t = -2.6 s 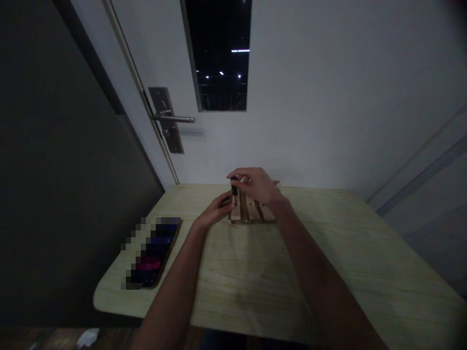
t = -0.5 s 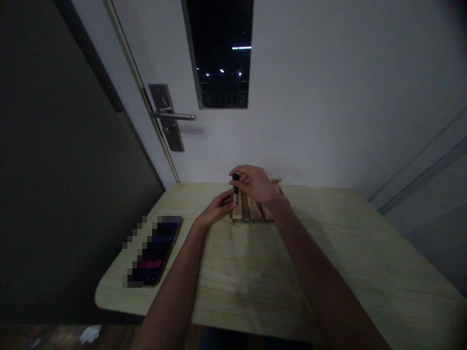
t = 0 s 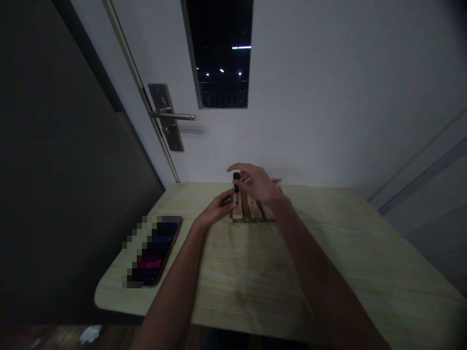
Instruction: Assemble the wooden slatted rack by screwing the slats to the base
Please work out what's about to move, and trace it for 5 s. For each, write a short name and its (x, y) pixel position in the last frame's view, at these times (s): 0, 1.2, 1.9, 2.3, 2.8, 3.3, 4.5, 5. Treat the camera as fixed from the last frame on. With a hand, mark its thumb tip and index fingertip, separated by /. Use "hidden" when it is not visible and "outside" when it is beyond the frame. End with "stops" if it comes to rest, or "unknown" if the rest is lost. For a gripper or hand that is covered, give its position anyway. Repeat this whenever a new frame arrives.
left hand: (237, 205)/(239, 192) (235, 212)/(238, 191) (238, 214)/(238, 195) (235, 215)/(232, 208) stops

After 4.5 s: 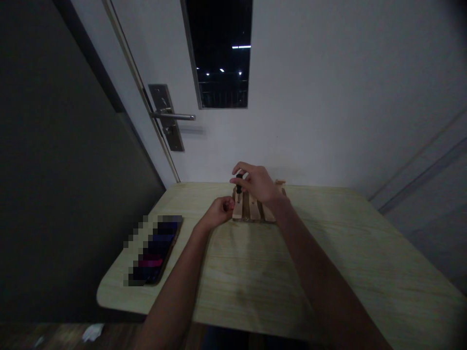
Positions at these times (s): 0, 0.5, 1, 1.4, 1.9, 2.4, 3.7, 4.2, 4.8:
right hand: (231, 180)/(233, 178) (238, 180)/(233, 175) (236, 182)/(241, 178) (235, 181)/(239, 179) (241, 180)/(231, 175) (236, 182)/(234, 177) (239, 182)/(227, 173) (236, 179)/(233, 175) (235, 181)/(235, 177)

